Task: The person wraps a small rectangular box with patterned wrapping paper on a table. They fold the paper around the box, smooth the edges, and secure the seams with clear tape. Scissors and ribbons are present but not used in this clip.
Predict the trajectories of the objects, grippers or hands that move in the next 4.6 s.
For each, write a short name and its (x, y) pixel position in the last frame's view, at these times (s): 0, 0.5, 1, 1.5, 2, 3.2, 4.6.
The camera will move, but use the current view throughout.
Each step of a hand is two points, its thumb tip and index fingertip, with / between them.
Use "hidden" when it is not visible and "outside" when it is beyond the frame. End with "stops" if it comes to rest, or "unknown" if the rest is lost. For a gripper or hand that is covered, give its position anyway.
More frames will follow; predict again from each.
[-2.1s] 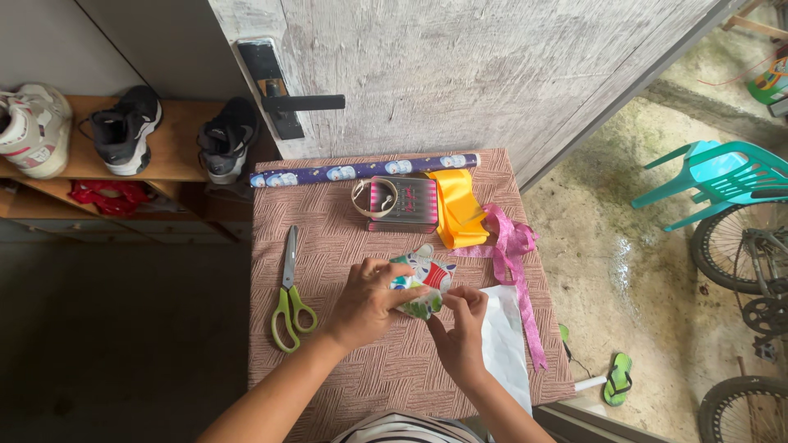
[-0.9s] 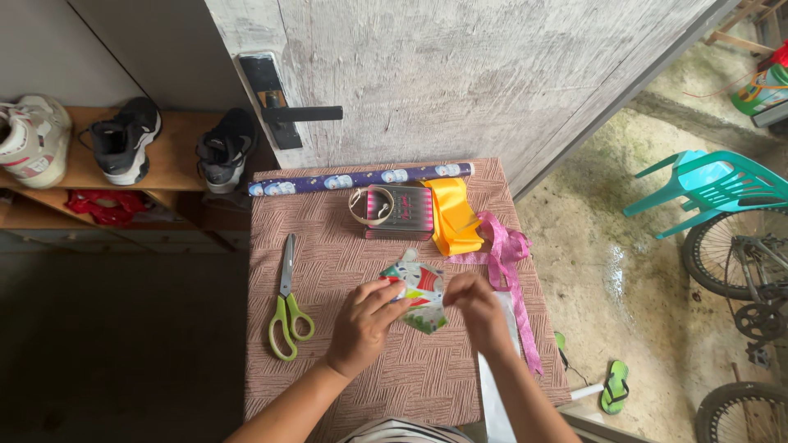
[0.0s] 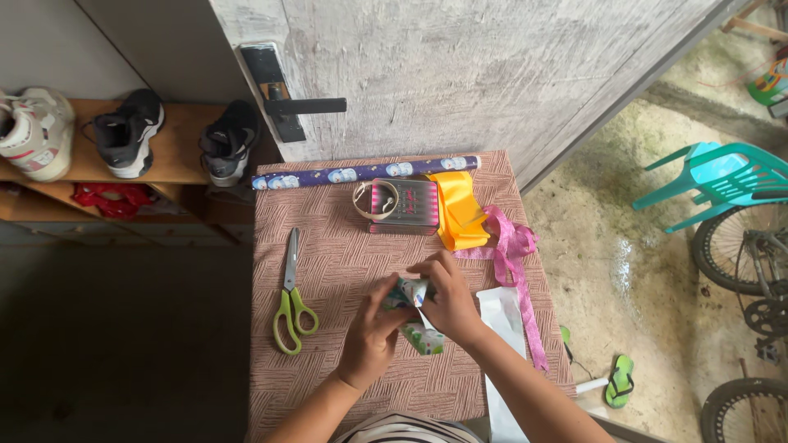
small box in colorful patterned wrapping paper: (416, 314) (413, 313) (417, 318) (413, 319) (401, 321) (399, 329) (408, 321)
left hand: (399, 320)/(414, 312) (388, 320)/(407, 308) (398, 302)/(408, 280) (404, 323)/(409, 322) (398, 276)/(405, 274) (392, 299)/(409, 282) (396, 282)/(417, 277)
right hand: (424, 292)/(413, 269) (413, 294)/(430, 289) (426, 303)/(422, 288) (417, 301)/(416, 287) (426, 308)/(412, 293) (402, 304)/(402, 293) (425, 291)/(418, 282)

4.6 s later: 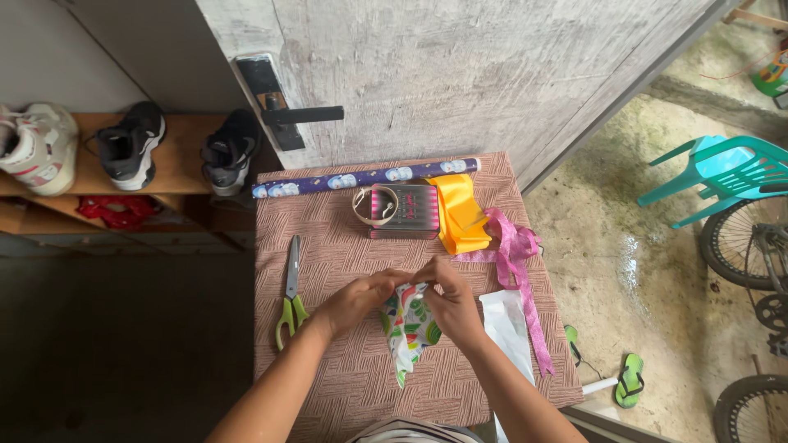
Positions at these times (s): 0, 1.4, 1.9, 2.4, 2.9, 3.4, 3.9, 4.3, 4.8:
left hand: (394, 286)/(416, 280) (417, 303)/(426, 282) (421, 303)/(427, 281) (419, 303)/(425, 277) (417, 284)/(421, 277) (417, 285)/(424, 276) (419, 294)/(423, 285) (418, 290)/(421, 280) (409, 289)/(406, 276)
right hand: (424, 294)/(417, 285) (425, 293)/(434, 290) (432, 289)/(446, 291) (437, 296)/(444, 298) (440, 296)/(446, 297) (438, 289)/(436, 295) (432, 293)/(439, 291) (431, 309)/(442, 303) (434, 305)/(442, 301)

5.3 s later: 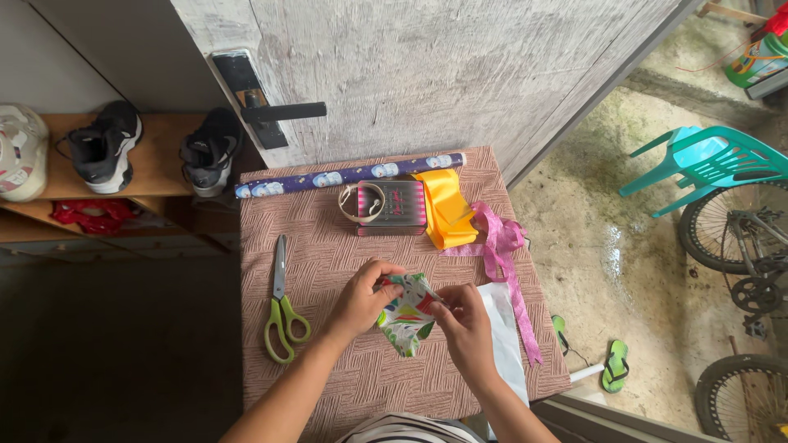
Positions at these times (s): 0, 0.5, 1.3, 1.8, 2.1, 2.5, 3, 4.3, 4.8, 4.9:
small box in colorful patterned wrapping paper: (406, 314) (408, 315) (405, 317) (402, 298) (408, 303) (410, 309) (406, 313) (407, 323) stops
left hand: (401, 289)/(401, 272) (403, 284)/(404, 267) (417, 285)/(421, 274) (420, 299)/(425, 280) (390, 316)/(397, 294) (363, 304)/(370, 281) (386, 294)/(394, 271) (397, 301)/(408, 276) (368, 282)/(382, 261) (375, 296)/(390, 276)
right hand: (432, 306)/(438, 299) (441, 299)/(438, 284) (423, 301)/(430, 295) (425, 294)/(433, 289) (429, 295)/(437, 292) (428, 303)/(432, 296) (433, 316)/(430, 299) (406, 291)/(392, 264) (406, 298)/(385, 280) (412, 296)/(390, 275)

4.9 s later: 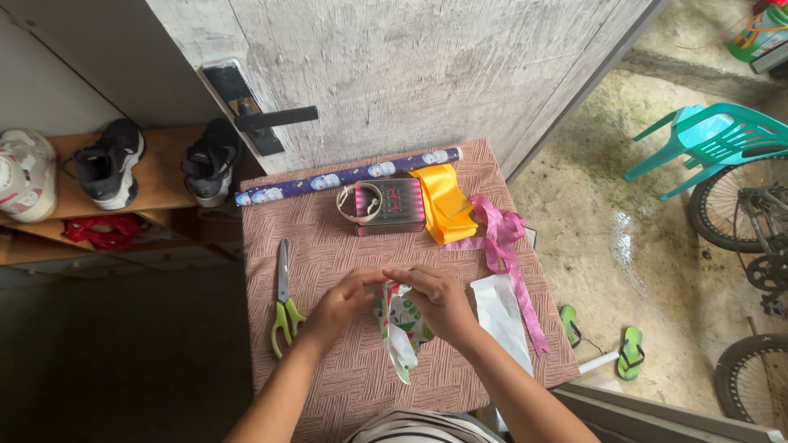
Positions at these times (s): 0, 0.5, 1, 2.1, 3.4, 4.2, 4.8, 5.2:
small box in colorful patterned wrapping paper: (401, 322) (400, 325) (397, 332) (415, 317) (415, 317) (411, 321) (417, 325) (426, 318)
left hand: (372, 293)/(387, 272) (384, 294)/(397, 278) (364, 290)/(391, 291) (403, 286)/(402, 276) (391, 275)/(393, 259) (368, 287)/(371, 278) (392, 298)/(402, 282) (400, 300)/(404, 281)
right hand: (409, 291)/(386, 271) (403, 291)/(399, 271) (402, 333)/(409, 320) (422, 328)/(430, 308) (432, 278)/(434, 277) (399, 279)/(401, 278) (409, 278)/(407, 273) (462, 270)/(447, 257)

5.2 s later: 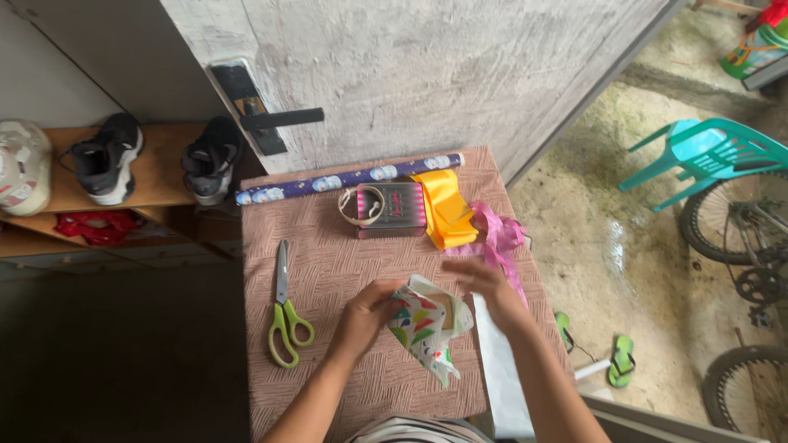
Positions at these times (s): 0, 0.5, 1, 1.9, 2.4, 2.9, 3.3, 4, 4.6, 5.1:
small box in colorful patterned wrapping paper: (427, 321) (429, 322) (425, 321) (431, 324) (439, 319) (443, 315) (444, 315) stops
left hand: (401, 303)/(406, 284) (405, 301)/(406, 290) (403, 300)/(403, 286) (395, 298)/(402, 289) (413, 289)/(414, 281) (415, 283)/(415, 278) (415, 283)/(414, 280) (413, 286)/(413, 268) (439, 282)/(441, 270) (427, 272)/(430, 269)
right hand: (463, 274)/(448, 261) (450, 309)/(434, 280) (433, 297)/(412, 265) (440, 283)/(441, 284) (450, 285)/(456, 284) (464, 288)/(468, 288) (439, 291)/(446, 260) (477, 282)/(457, 265) (475, 282)/(471, 282) (463, 281)/(465, 271)

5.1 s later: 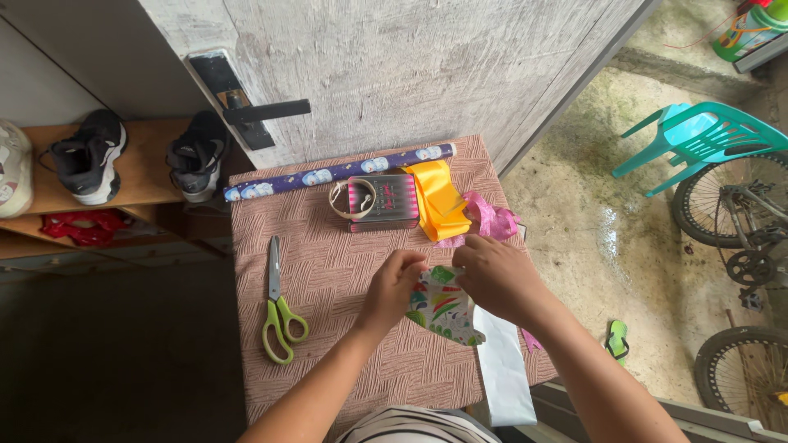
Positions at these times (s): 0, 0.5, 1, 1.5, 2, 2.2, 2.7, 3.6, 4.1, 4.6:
small box in colorful patterned wrapping paper: (442, 305) (439, 304) (439, 325) (431, 320) (430, 324) (425, 326) (383, 320) (387, 307) (373, 313) (361, 308)
roll of clear tape: (351, 198) (351, 198) (351, 198) (351, 198) (351, 198) (351, 198) (351, 198) (351, 198) (351, 198) (347, 231)
left hand: (421, 267)/(424, 264) (420, 282)/(421, 276) (434, 271)/(436, 264) (406, 300)/(405, 284) (402, 299)/(407, 288) (402, 295)/(410, 287) (349, 270)/(357, 264) (372, 341)/(380, 295) (355, 313)/(337, 276) (337, 295)/(309, 250)
right hand: (457, 276)/(459, 265) (465, 273)/(482, 269) (455, 329)/(462, 309) (438, 301)/(446, 279) (434, 296)/(441, 293) (423, 317)/(436, 302) (387, 319)/(393, 308) (447, 274)/(447, 276) (407, 242)/(406, 228) (387, 246)/(386, 243)

